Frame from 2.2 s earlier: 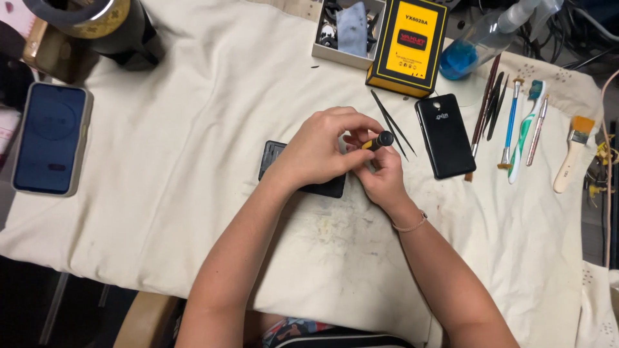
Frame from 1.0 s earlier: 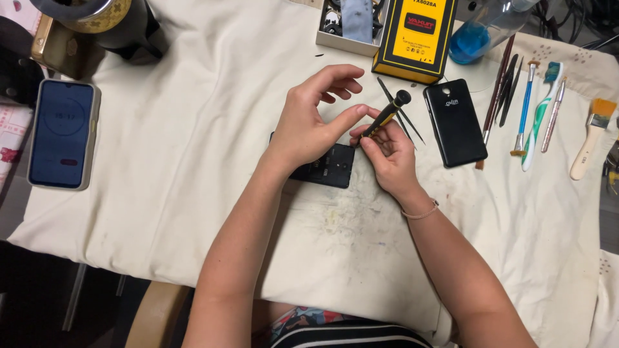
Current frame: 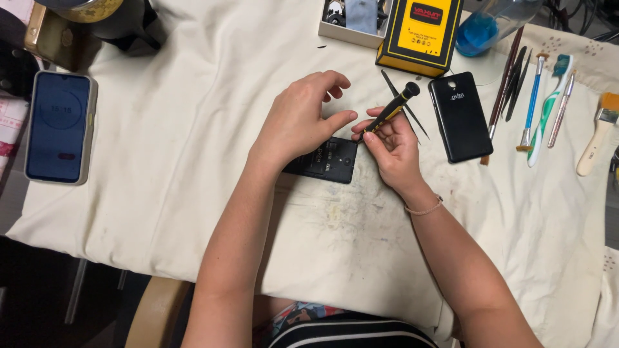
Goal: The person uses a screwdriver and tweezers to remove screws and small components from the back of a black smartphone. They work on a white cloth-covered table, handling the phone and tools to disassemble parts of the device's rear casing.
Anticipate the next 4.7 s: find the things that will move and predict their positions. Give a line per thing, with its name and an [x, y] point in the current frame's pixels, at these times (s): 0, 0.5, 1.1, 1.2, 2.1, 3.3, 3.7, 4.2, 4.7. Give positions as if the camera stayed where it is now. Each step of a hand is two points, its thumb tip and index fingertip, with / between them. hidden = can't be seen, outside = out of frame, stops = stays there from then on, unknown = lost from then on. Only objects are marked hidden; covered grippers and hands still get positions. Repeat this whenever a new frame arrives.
black and yellow screwdriver: [388, 111] [393, 117] [396, 111] [396, 110] [372, 135] [389, 115] [390, 121] [393, 123] [383, 128]
left hand: [350, 119]/[344, 87] [349, 116]/[344, 86] [349, 112]/[344, 91] [349, 111]/[343, 91] [386, 143]/[392, 136] [366, 92]/[361, 83] [361, 88]/[358, 79] [358, 90]/[358, 79] [388, 136]/[390, 123]
right hand: [365, 135]/[369, 113] [370, 135]/[370, 118] [374, 130]/[376, 117] [372, 129]/[375, 118] [357, 142]/[357, 141] [366, 134]/[366, 124] [370, 138]/[367, 129] [364, 139]/[368, 132] [365, 144]/[360, 135]

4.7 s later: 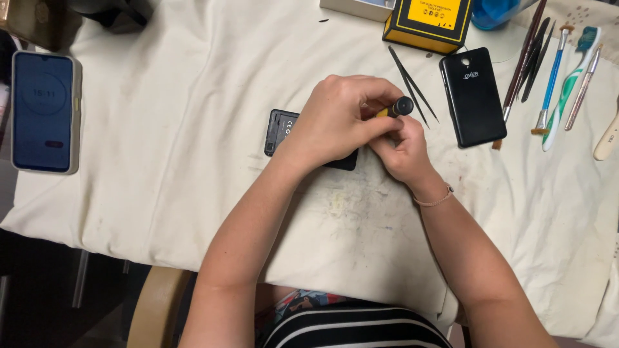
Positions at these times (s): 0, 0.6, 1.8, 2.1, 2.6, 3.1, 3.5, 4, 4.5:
black and yellow screwdriver: [390, 111] [382, 103] [426, 78] [383, 75] [387, 129] [338, 163] [489, 43] outside [560, 52]
black smartphone with exposed battery: [311, 139] [311, 139] [302, 129] [303, 114] [238, 96] [254, 98] [284, 107] [326, 135] [366, 153]
left hand: [396, 120]/[399, 106] [402, 109]/[389, 95] [315, 148]/[328, 105] [301, 128]/[313, 86] [258, 88]/[262, 49] [188, 69]/[286, 57] [236, 65]/[314, 74] [311, 84]/[310, 62] [344, 101]/[339, 77]
right hand: [370, 128]/[365, 118] [368, 124]/[367, 115] [395, 100]/[402, 86] [388, 104]/[393, 91] [384, 130]/[388, 124] [333, 139]/[333, 149] [459, 44]/[464, 60] [445, 2]/[442, 13] [522, 38]/[467, 49]

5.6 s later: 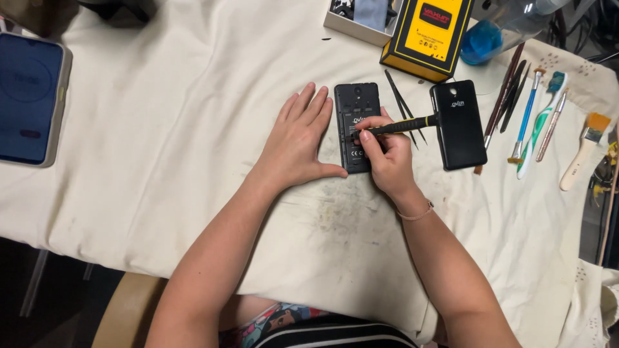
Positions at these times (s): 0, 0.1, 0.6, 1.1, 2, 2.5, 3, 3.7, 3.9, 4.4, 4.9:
black and yellow screwdriver: [399, 127] [400, 126] [392, 126] [409, 117] [386, 137] [366, 136] [360, 148] [357, 152] [362, 153] [361, 157] [363, 150]
black smartphone with exposed battery: [360, 128] [360, 128] [360, 128] [360, 128] [360, 128] [360, 128] [360, 128] [316, 112] [315, 113] [293, 138] [294, 136]
left hand: [350, 182]/[329, 101] [349, 181]/[330, 101] [349, 183]/[331, 101] [344, 182]/[332, 101] [337, 164]/[334, 105] [326, 150]/[335, 99] [358, 158]/[375, 140] [361, 159]/[371, 142] [365, 159]/[375, 141] [367, 165]/[370, 146] [321, 170]/[332, 119]
right hand: [365, 127]/[358, 126] [367, 126]/[360, 126] [357, 131]/[354, 133] [378, 119]/[370, 124] [353, 144]/[351, 148] [337, 150]/[339, 152] [339, 155]/[340, 151] [333, 150]/[352, 149] [336, 148]/[352, 150] [334, 152]/[351, 154] [335, 155]/[349, 150]

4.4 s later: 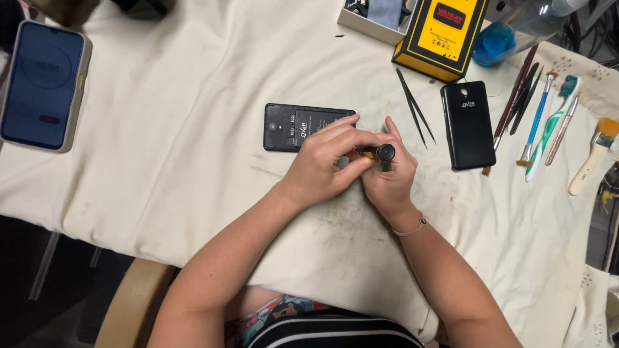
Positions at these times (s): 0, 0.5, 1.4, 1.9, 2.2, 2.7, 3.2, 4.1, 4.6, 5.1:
black and yellow screwdriver: [373, 153] [376, 146] [395, 110] [401, 128] [393, 116] [386, 117] [398, 114] [387, 115] [393, 123] [394, 122]
black smartphone with exposed battery: [310, 130] [309, 130] [326, 107] stops
left hand: [380, 160]/[384, 141] [332, 165]/[346, 115] [385, 133]/[410, 83] [420, 142]/[418, 123] [400, 131]/[420, 111] [403, 135]/[418, 118] [406, 126]/[424, 107] [411, 126]/[424, 103] [408, 137]/[408, 118] [404, 131]/[406, 116]
right hand: [347, 148]/[363, 150] [348, 150]/[362, 145] [383, 125]/[375, 118] [377, 133]/[378, 126] [381, 127]/[385, 121] [378, 129]/[381, 121] [375, 129]/[380, 121] [370, 129]/[377, 119] [371, 134]/[372, 122] [369, 137]/[374, 125]

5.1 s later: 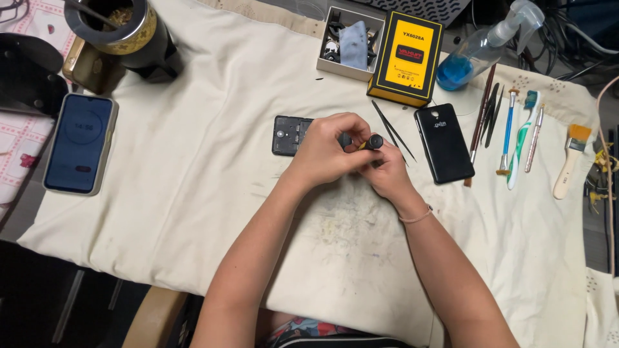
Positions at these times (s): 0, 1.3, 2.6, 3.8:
black and yellow screwdriver: [368, 144] [360, 132] [364, 133] [361, 143]
left hand: [373, 151]/[372, 138] [360, 143]/[372, 123] [361, 143]/[374, 119] [372, 152]/[370, 135]

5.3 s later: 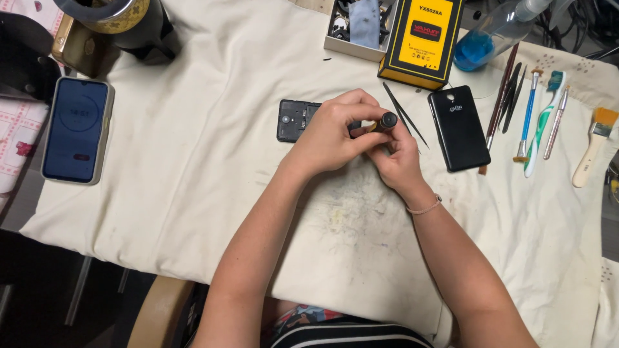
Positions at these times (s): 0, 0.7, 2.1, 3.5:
black and yellow screwdriver: [378, 125] [383, 122] [371, 129] [414, 107]
left hand: [385, 136]/[391, 119] [384, 133]/[399, 103] [381, 139]/[388, 114] [312, 137]/[338, 115]
right hand: [362, 140]/[366, 128] [366, 140]/[364, 130] [360, 141]/[360, 132] [392, 119]/[393, 113]

